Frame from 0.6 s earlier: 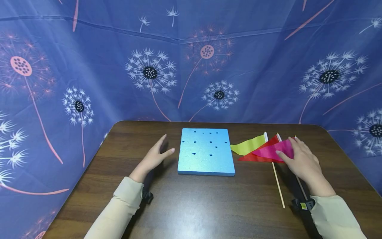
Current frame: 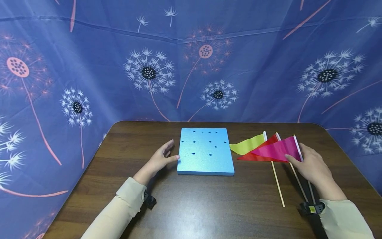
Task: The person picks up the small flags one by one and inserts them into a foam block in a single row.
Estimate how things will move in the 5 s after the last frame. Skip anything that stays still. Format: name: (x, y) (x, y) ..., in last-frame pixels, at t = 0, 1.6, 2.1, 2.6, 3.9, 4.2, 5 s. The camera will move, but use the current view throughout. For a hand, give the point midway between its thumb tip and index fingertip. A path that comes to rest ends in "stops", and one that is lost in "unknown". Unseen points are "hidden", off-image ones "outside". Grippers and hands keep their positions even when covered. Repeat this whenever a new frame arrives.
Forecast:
pink triangular flag: (289, 148) (291, 150) (294, 148) (299, 145) (291, 123) (287, 120) (268, 102)
left hand: (179, 149) (184, 157) stops
right hand: (299, 150) (313, 176) unknown

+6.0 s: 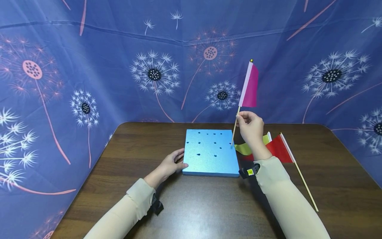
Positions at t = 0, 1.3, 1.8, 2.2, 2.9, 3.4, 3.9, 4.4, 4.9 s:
pink triangular flag: (248, 95) (231, 90) (227, 93) (223, 93) (215, 97) (212, 100) (210, 102) stops
right hand: (242, 114) (224, 109) (218, 109) (213, 110) (208, 114) (206, 118) stops

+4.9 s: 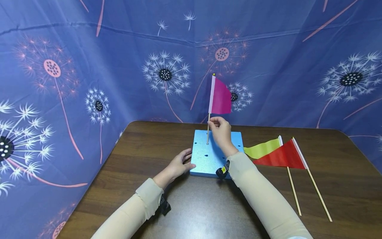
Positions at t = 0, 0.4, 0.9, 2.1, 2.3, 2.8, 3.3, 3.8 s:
right hand: (213, 121) (215, 122) (222, 124) (249, 129) (253, 130) (267, 136) (281, 145) (300, 159)

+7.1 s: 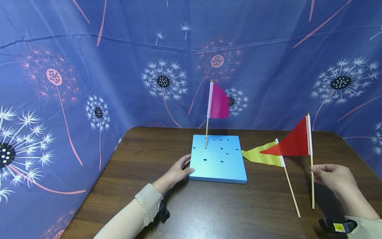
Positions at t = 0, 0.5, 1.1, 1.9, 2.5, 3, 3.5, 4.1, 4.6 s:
red triangular flag: (300, 144) (297, 134) (284, 123) (266, 114) (254, 111) (247, 109) (244, 108) (238, 106) (235, 106)
right hand: (320, 170) (312, 161) (292, 150) (274, 140) (260, 134) (251, 131) (242, 126) (235, 124) (232, 124)

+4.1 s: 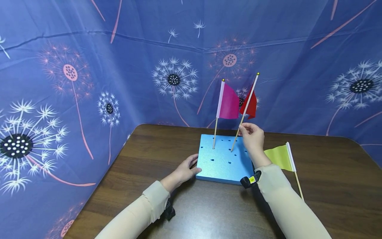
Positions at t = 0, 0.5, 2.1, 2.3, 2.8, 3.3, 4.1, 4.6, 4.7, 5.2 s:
right hand: (245, 126) (242, 125) (239, 128) (239, 128) (242, 128) (254, 130) (272, 133) (277, 134) (278, 135) (284, 138)

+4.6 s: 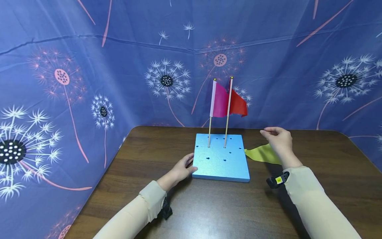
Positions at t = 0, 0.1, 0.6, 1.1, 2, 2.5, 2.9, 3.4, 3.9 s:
right hand: (269, 131) (270, 131) (275, 134) (281, 141) (290, 152) (295, 159) (295, 165) (296, 171) (295, 181)

